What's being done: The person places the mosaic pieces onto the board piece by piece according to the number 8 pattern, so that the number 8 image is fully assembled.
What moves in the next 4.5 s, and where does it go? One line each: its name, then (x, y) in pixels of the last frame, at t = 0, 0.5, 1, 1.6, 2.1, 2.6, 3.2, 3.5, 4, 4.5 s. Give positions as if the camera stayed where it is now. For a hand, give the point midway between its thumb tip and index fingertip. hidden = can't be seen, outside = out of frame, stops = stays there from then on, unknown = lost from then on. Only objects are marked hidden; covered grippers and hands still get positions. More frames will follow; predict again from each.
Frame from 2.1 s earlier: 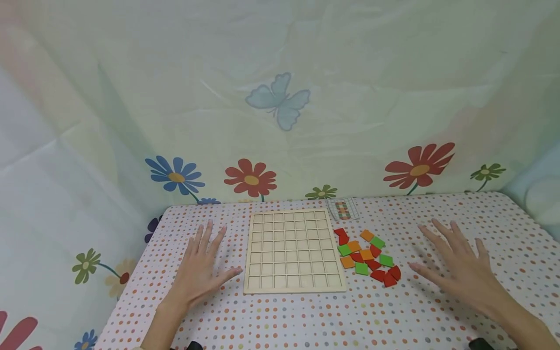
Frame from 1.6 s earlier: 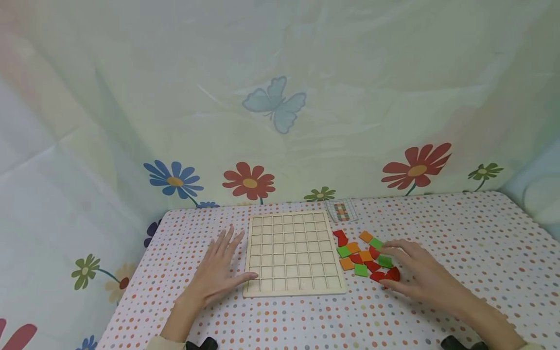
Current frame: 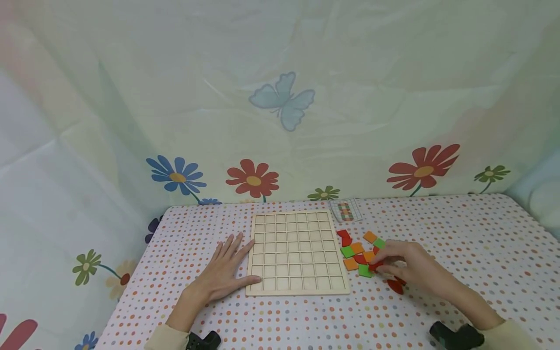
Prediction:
red quarter-circle tile: (374, 267) (318, 234) (288, 224) (281, 227) stops
right hand: (384, 269) (331, 235) (301, 223) (292, 224) (291, 225) (292, 227) (347, 252) (358, 264) stops

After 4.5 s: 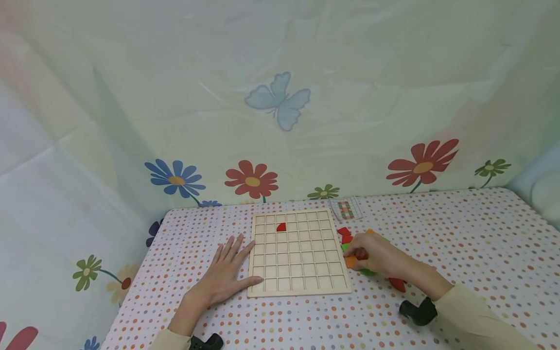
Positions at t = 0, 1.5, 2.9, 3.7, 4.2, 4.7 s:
orange square tile: (351, 262) (298, 224) (291, 226) stops
right hand: (359, 265) (309, 223) (301, 224) (345, 236) (397, 279) (404, 282)

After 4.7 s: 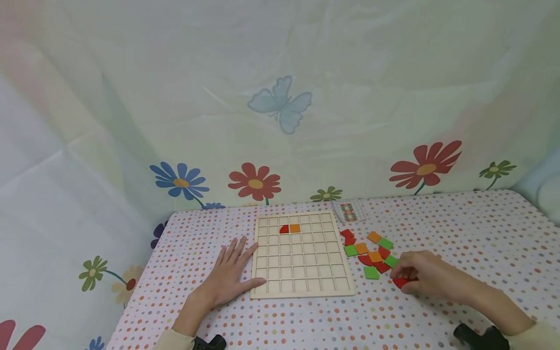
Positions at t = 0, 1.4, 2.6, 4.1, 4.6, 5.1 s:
red quarter-circle tile: (400, 282) (379, 241) (312, 220) (306, 227) stops
right hand: (408, 284) (375, 253) (319, 223) (316, 224) (322, 225) (356, 252)

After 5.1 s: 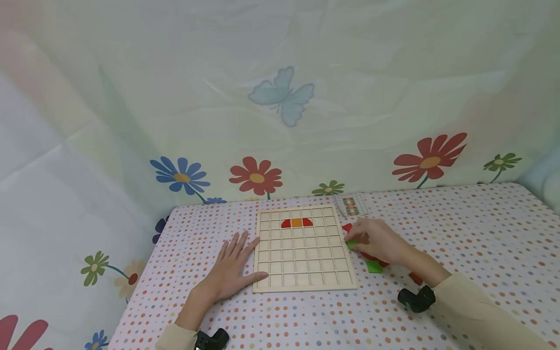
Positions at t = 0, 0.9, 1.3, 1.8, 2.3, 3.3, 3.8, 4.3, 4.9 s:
green square tile: (353, 244) (353, 243) (338, 231) (295, 227) (286, 232) stops
right hand: (358, 246) (360, 245) (349, 230) (305, 225) (296, 229) (299, 231) (335, 250) (381, 273) (379, 268)

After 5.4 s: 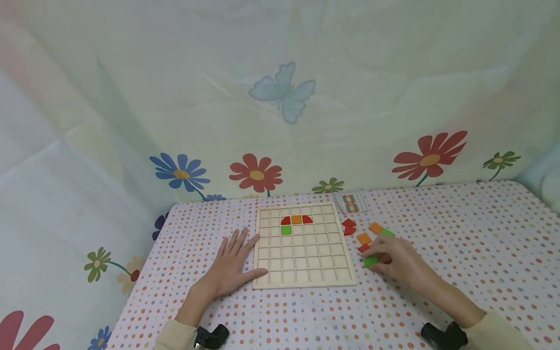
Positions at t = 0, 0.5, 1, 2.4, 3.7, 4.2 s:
green square tile: (371, 262) (328, 234) (309, 228) stops
right hand: (377, 264) (339, 234) (319, 226) (342, 224) (380, 253) (377, 252)

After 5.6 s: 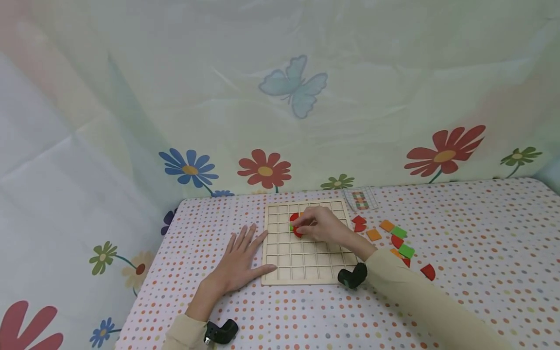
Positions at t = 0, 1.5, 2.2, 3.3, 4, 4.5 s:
orange square tile: (396, 253) (396, 253) hidden (389, 253) (316, 232) (307, 234)
right hand: (307, 228) (305, 236) (351, 242) (393, 257) (326, 231) (316, 232)

